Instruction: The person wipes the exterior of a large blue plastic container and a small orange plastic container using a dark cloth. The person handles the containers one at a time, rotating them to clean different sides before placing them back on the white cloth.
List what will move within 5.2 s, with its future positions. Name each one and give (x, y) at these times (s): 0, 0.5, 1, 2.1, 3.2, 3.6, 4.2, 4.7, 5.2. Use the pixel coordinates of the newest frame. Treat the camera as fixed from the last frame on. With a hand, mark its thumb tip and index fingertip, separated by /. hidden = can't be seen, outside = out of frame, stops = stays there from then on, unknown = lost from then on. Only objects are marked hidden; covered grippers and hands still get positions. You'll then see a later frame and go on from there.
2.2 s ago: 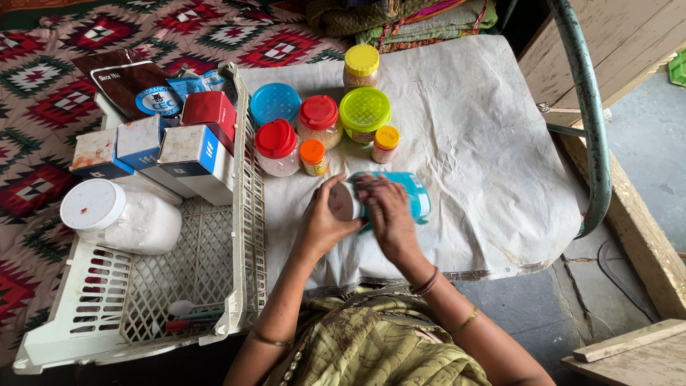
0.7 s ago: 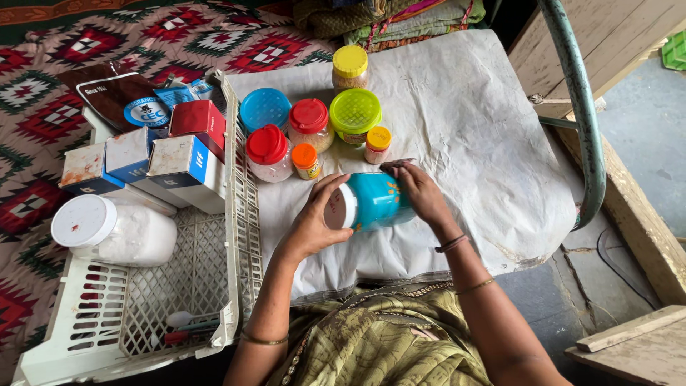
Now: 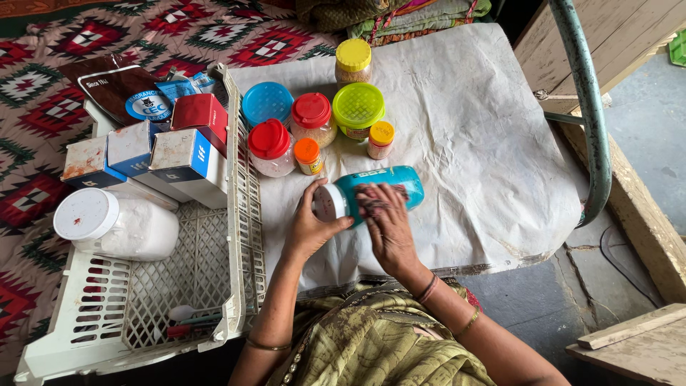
small dark cloth: (386, 195) (388, 168) (389, 185) (359, 187) (386, 165) (392, 182) (398, 164) (363, 183) (411, 167)
left hand: (351, 221)/(323, 179) (358, 224)/(331, 174) (359, 222)/(330, 173) (358, 228)/(331, 176) (354, 230)/(334, 169) (348, 217)/(320, 184) (356, 233)/(332, 175) (360, 213)/(332, 171) (363, 239)/(342, 180)
right hand: (367, 218)/(362, 198) (393, 183)/(391, 165) (371, 206)/(371, 192) (353, 204)/(346, 184) (384, 175)/(377, 163) (381, 199)/(377, 182) (400, 174)/(400, 164) (355, 204)/(352, 181) (416, 173)/(410, 168)

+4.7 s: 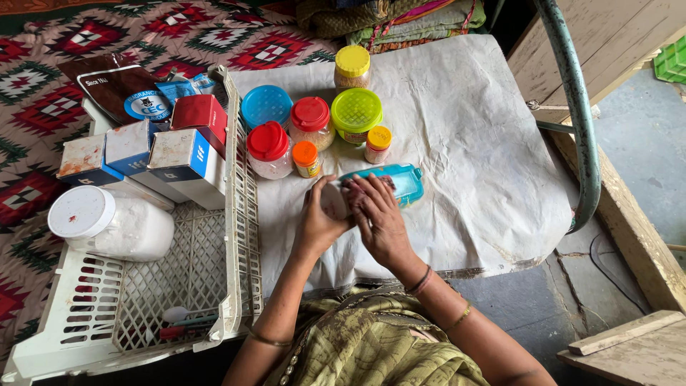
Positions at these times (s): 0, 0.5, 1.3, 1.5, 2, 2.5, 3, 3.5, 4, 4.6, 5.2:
teal plastic jar with white lid: (374, 192) (374, 206) (368, 200) (363, 201) (372, 192) (372, 202) (376, 196) (372, 205) (380, 198) (360, 204) (379, 201)
small dark cloth: (362, 189) (408, 173) (389, 171) (403, 171) (356, 187) (408, 166) (361, 188) (408, 176) (365, 186) (394, 173) (375, 171)
left hand: (358, 218)/(330, 176) (361, 244)/(341, 185) (358, 234)/(336, 177) (353, 236)/(320, 186) (361, 224)/(333, 169) (359, 241)/(336, 179) (365, 225)/(339, 172) (359, 240)/(337, 178) (367, 221)/(346, 171) (344, 223)/(320, 187) (360, 237)/(354, 173)
right hand: (354, 209)/(351, 186) (413, 180)/(408, 174) (386, 183)/(383, 173) (404, 182)/(403, 173) (353, 203)/(347, 183) (413, 173)/(404, 168) (358, 202)/(353, 182) (416, 179)/(409, 178) (365, 199)/(358, 181) (396, 184)/(395, 169) (380, 180)/(375, 176)

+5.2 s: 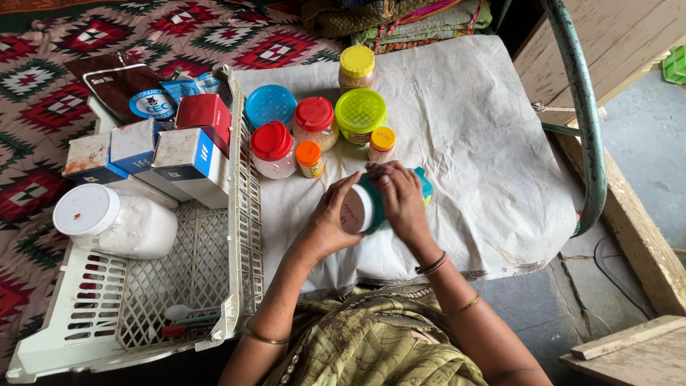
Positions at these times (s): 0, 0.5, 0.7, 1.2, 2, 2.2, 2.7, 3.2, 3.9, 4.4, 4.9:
teal plastic jar with white lid: (382, 202) (367, 201) (385, 196) (380, 206) (380, 199) (367, 200) (374, 195) (374, 202) (385, 197) (371, 202) (383, 198)
small dark cloth: (378, 172) (405, 171) (368, 181) (415, 174) (377, 174) (406, 173) (367, 188) (408, 168) (367, 184) (407, 172) (368, 186)
left hand: (363, 238)/(357, 173) (362, 224)/(333, 186) (373, 226)/(344, 175) (365, 243)/(343, 181) (365, 233)/(345, 165) (354, 233)/(325, 179) (363, 218)/(333, 178) (362, 241)/(342, 181) (370, 228)/(349, 166) (362, 226)/(332, 180) (370, 229)/(349, 172)
right hand: (383, 181)/(378, 176) (402, 183)/(402, 169) (368, 198)/(365, 182) (423, 179)/(413, 175) (381, 186)/(371, 172) (409, 183)/(408, 173) (362, 204)/(357, 189) (411, 178)/(406, 169) (368, 197)/(363, 183) (410, 183)/(407, 174) (366, 200)/(360, 182)

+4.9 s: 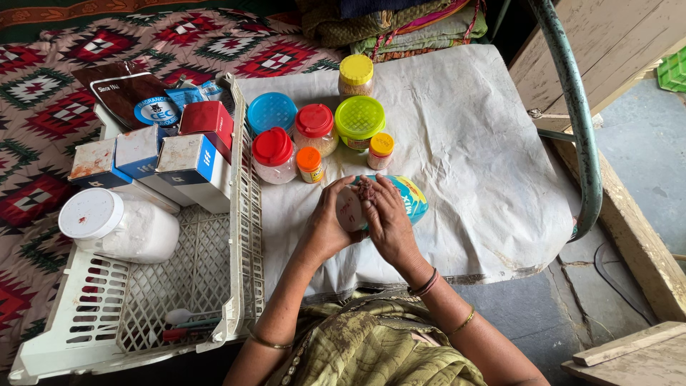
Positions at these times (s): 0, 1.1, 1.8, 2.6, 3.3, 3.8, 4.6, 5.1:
teal plastic jar with white lid: (382, 203) (378, 208) (364, 215) (372, 209) (384, 199) (378, 210) (377, 201) (365, 203)
small dark cloth: (367, 191) (360, 199) (403, 186) (402, 179) (364, 187) (423, 178) (374, 186) (402, 188)
left hand: (368, 233)/(349, 177) (366, 242)/(336, 181) (357, 239)/(318, 196) (358, 247)/(344, 182) (371, 229)/(349, 166) (368, 242)/(333, 184) (359, 234)/(350, 174) (359, 224)/(325, 186)
right hand: (365, 205)/(359, 187) (360, 215)/(356, 200) (402, 197)/(404, 186) (407, 184)/(398, 178) (361, 200)/(358, 182) (423, 185)/(414, 177) (376, 199)/(367, 184) (400, 198)/(397, 184)

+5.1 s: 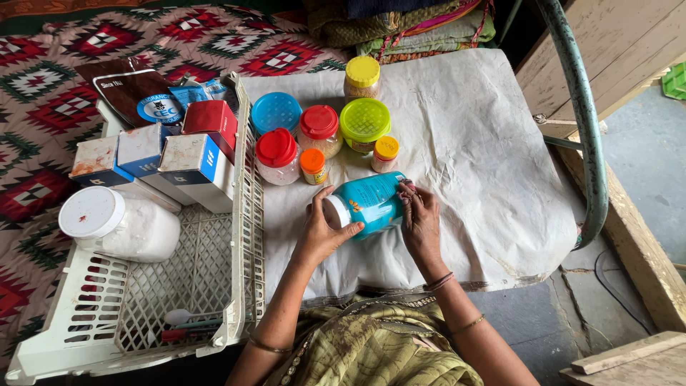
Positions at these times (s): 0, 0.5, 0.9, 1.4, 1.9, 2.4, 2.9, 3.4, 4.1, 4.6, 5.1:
teal plastic jar with white lid: (369, 204) (382, 198) (370, 204) (378, 199) (381, 204) (388, 203) (381, 216) (374, 222) (380, 210) (371, 210) (384, 202)
small dark cloth: (406, 190) (365, 190) (407, 188) (382, 189) (415, 176) (378, 186) (388, 191) (394, 197) (411, 179) (404, 197) (409, 192)
left hand: (362, 225)/(328, 186) (371, 221)/(344, 165) (360, 231)/(327, 186) (367, 225)/(332, 176) (366, 242)/(347, 180) (374, 233)/(345, 174) (362, 255)/(354, 187) (366, 239)/(339, 195) (368, 245)/(351, 180) (354, 219)/(328, 194) (366, 238)/(365, 171)
right hand: (404, 200)/(401, 185) (364, 203)/(355, 181) (410, 197)/(406, 177) (365, 215)/(356, 196) (420, 184)/(412, 174) (370, 209)/(363, 190) (393, 195)/(382, 191) (394, 205)/(391, 193) (414, 182)/(403, 177) (380, 216)/(377, 196) (392, 188)/(380, 177)

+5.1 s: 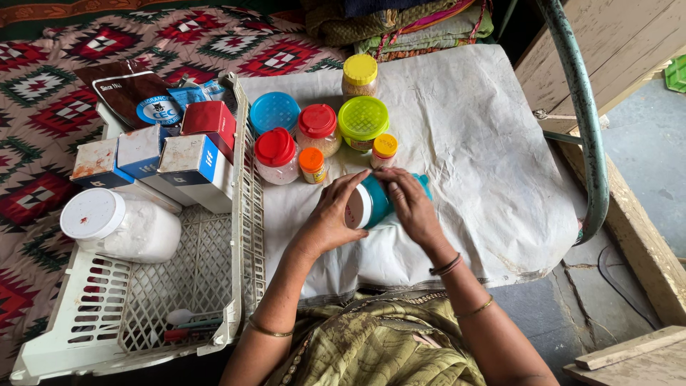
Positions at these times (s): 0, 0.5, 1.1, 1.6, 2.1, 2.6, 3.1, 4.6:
small dark cloth: (409, 190) (413, 186) (403, 178) (385, 189) (413, 171) (403, 190) (397, 172) (403, 187)
left hand: (366, 237)/(365, 170) (363, 226)/(334, 186) (369, 247)/(353, 182) (375, 226)/(340, 181) (365, 240)/(351, 183) (373, 229)/(340, 183) (365, 241)/(359, 177) (371, 228)/(336, 182)
right hand: (392, 187)/(380, 176) (398, 200)/(393, 183) (409, 184)/(400, 179) (376, 211)/(368, 195) (418, 174)/(408, 166) (392, 208)/(386, 190) (403, 186)/(394, 174) (393, 201)/(387, 186)

